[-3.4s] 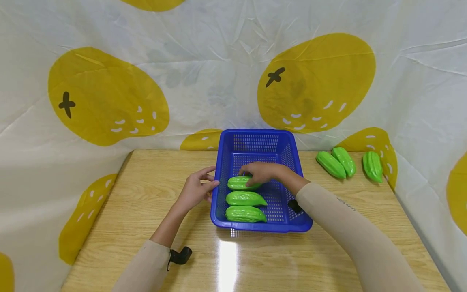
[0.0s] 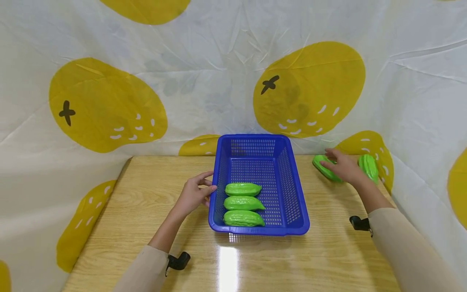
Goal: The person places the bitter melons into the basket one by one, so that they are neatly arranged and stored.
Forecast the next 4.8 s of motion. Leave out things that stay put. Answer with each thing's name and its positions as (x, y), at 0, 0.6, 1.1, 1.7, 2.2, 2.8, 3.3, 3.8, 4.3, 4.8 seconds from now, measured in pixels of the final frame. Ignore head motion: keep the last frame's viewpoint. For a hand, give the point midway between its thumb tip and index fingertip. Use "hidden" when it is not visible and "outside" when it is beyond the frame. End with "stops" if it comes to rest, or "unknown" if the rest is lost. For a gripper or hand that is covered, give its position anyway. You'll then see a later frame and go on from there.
green bitter melon: (327, 168) (326, 169) (324, 174) (322, 175) (319, 175) (319, 174) (324, 166) (321, 153) (307, 143) (294, 138)
right hand: (329, 155) (328, 159) (328, 166) (325, 169) (322, 171) (322, 170) (328, 163) (325, 152) (313, 142) (300, 137)

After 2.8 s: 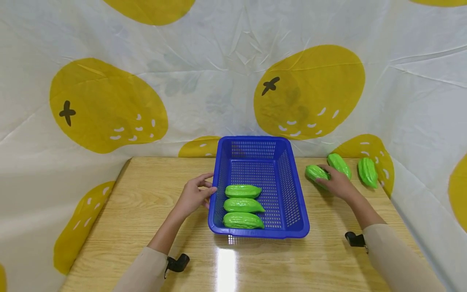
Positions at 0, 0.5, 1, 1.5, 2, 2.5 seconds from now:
green bitter melon: (320, 176) (324, 168) (321, 156) (308, 145) (295, 140) (276, 137)
right hand: (322, 172) (328, 166) (326, 154) (314, 144) (300, 139) (281, 137)

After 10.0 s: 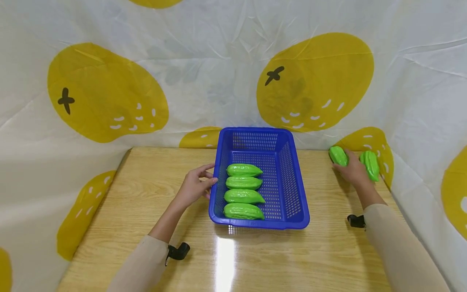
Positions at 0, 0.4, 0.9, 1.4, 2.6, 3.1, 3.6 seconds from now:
green bitter melon: (340, 158) (340, 158) (341, 159) (339, 158) (307, 145) (293, 136) (273, 134)
right hand: (346, 156) (347, 156) (347, 157) (345, 157) (314, 144) (299, 136) (279, 133)

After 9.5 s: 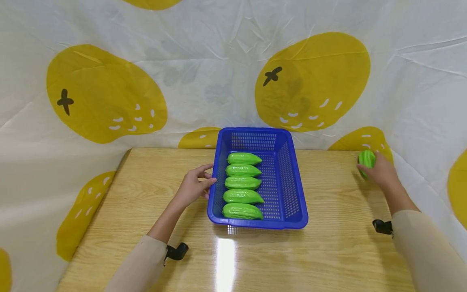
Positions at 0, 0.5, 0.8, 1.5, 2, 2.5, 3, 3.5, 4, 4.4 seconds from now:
green bitter melon: (367, 163) (366, 162) (363, 162) (357, 162) (355, 158) (344, 150) (326, 140) (300, 132) (282, 128) (268, 125)
right hand: (375, 157) (376, 161) (373, 161) (371, 163) (367, 160) (354, 152) (337, 142) (313, 132) (293, 127) (278, 124)

